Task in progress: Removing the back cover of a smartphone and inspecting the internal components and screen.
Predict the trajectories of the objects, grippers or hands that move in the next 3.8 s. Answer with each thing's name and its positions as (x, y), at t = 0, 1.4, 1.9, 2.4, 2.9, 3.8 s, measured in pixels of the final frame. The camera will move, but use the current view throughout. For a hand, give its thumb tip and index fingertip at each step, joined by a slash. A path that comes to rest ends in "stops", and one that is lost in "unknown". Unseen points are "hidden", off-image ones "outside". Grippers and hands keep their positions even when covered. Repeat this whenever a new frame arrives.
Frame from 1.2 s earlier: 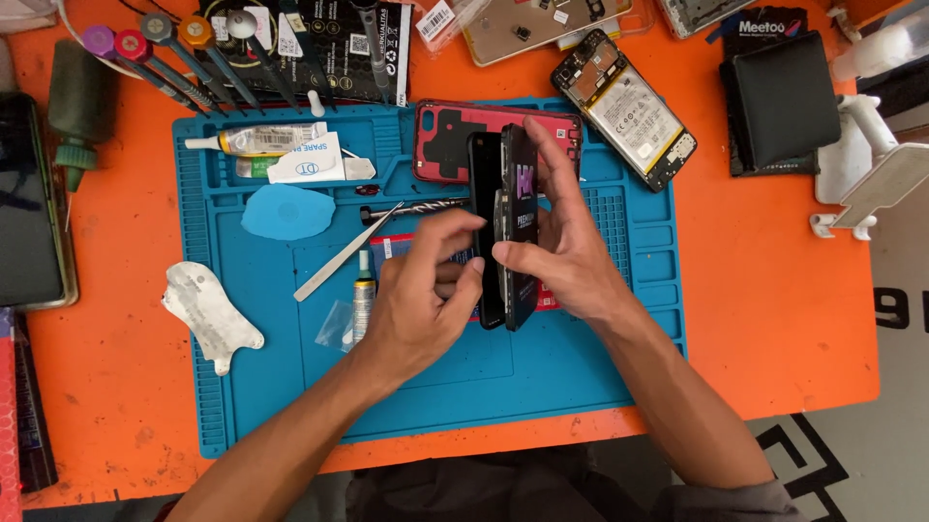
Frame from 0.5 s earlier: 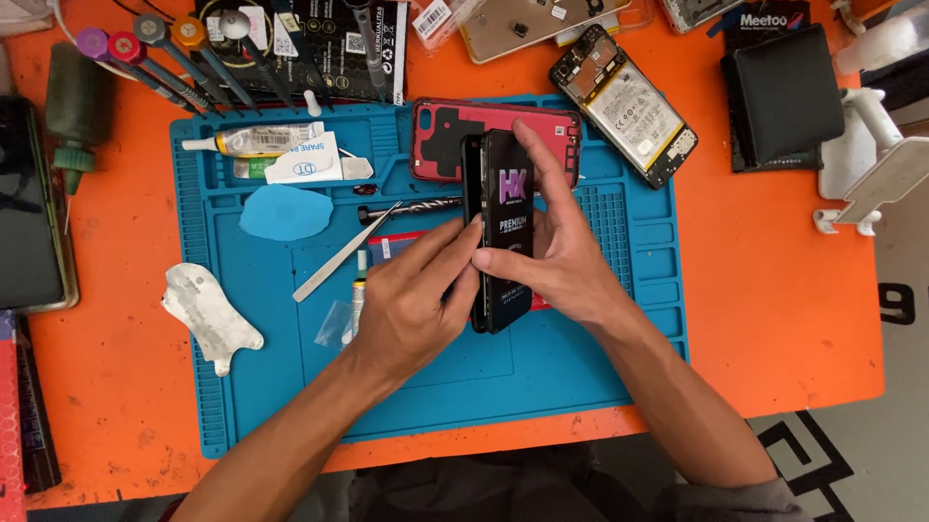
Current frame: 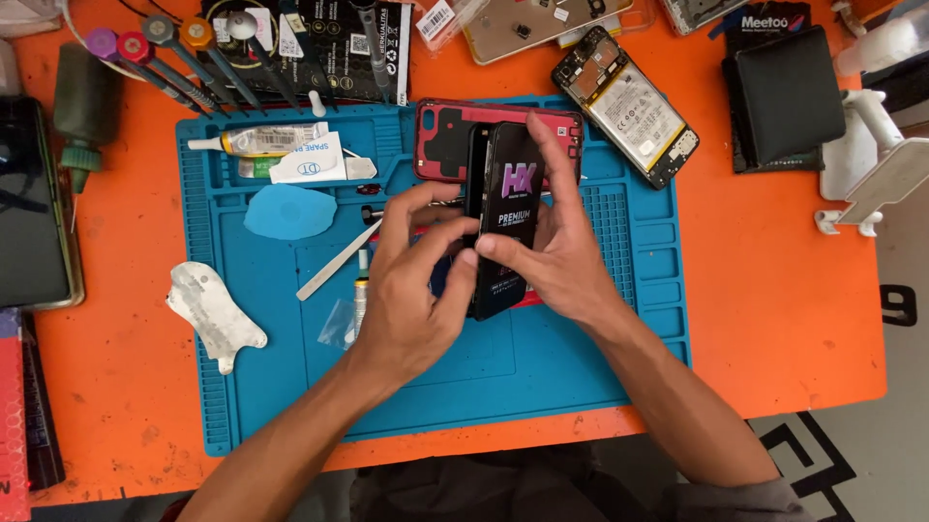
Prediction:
black smartphone with HX Premium screen film: (505, 220) (528, 229) (530, 232) (530, 232) (517, 236) (506, 243)
left hand: (470, 248)/(476, 222) (491, 249)/(459, 276) (506, 260)/(502, 236) (496, 261)/(500, 253) (475, 253)/(486, 236) (470, 252)/(471, 235)
right hand: (484, 234)/(528, 119) (550, 201)/(598, 146) (554, 200)/(600, 140) (541, 209)/(595, 147) (583, 169)/(549, 150) (577, 174)/(541, 150)

